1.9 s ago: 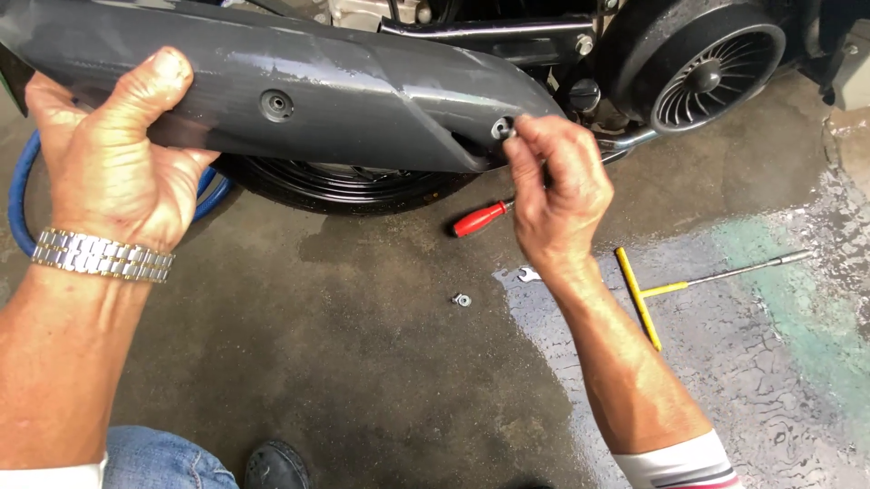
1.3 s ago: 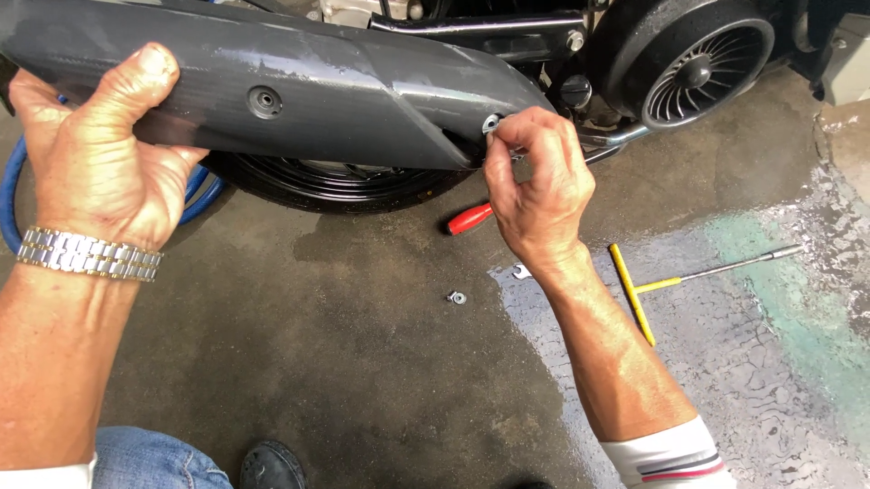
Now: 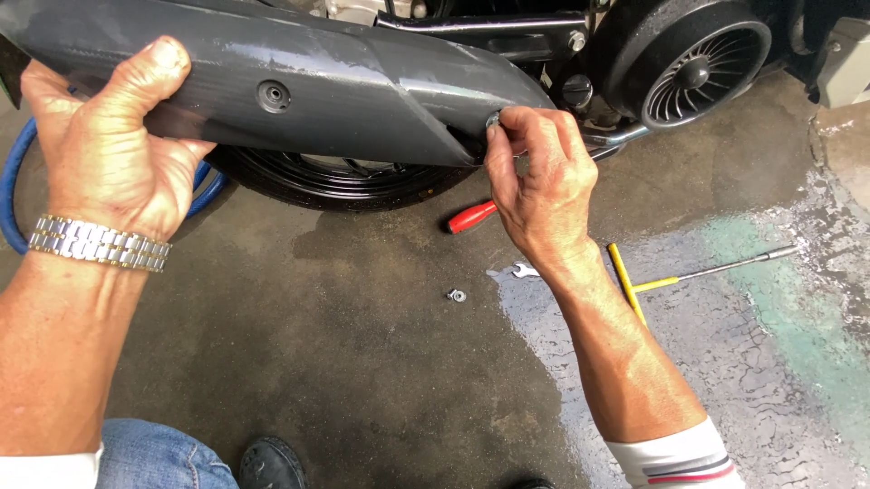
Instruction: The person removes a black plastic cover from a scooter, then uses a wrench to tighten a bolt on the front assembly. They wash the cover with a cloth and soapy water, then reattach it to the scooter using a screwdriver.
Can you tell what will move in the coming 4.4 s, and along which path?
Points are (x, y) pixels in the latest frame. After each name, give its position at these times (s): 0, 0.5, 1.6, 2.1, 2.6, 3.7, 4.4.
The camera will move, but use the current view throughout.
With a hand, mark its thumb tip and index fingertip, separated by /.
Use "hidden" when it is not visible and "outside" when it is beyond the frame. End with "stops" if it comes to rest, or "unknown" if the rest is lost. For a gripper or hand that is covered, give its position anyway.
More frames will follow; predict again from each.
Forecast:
black plastic muffler cover: (276, 79) (278, 78) (280, 71) (254, 74) (248, 69) (252, 67) (243, 66)
red-handled screwdriver: (487, 209) (487, 209) (469, 227) (795, 280) (799, 213) (811, 173) (747, 234)
left hand: (180, 54)/(92, 38) (180, 54)/(91, 36) (182, 59)/(89, 43) (177, 52)/(75, 44) (172, 48)/(68, 42) stops
right hand: (498, 126)/(505, 120) (495, 124)/(507, 124) (481, 227)/(469, 221) outside/(863, 245) outside outside (856, 318)/outside

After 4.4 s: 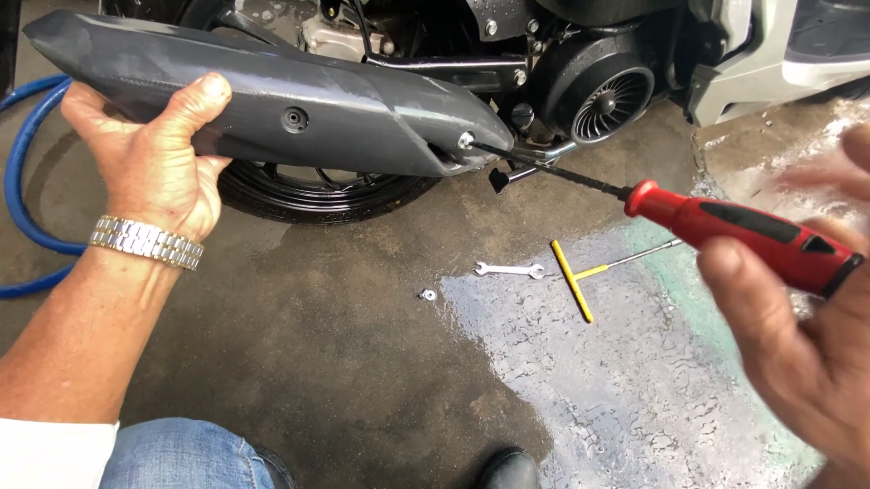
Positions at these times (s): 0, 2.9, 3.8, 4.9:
right hand: (719, 253)/(798, 179) (725, 246)/(727, 206) (729, 239)/(795, 185) (734, 241)/(767, 183)

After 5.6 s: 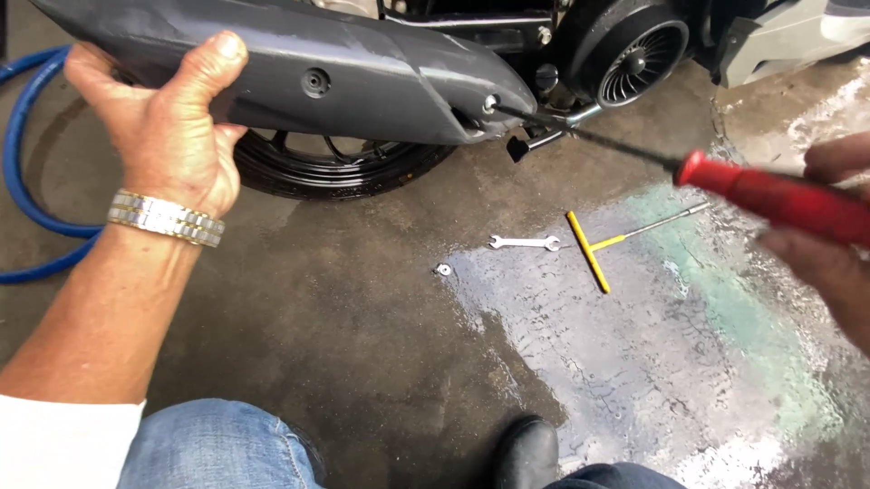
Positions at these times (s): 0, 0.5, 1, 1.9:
red-handled screwdriver: (699, 170) (685, 194) (695, 166) (681, 188)
right hand: (773, 215)/(817, 150) (765, 198)/(746, 192) (738, 235)/(760, 158) (720, 238)/(727, 179)

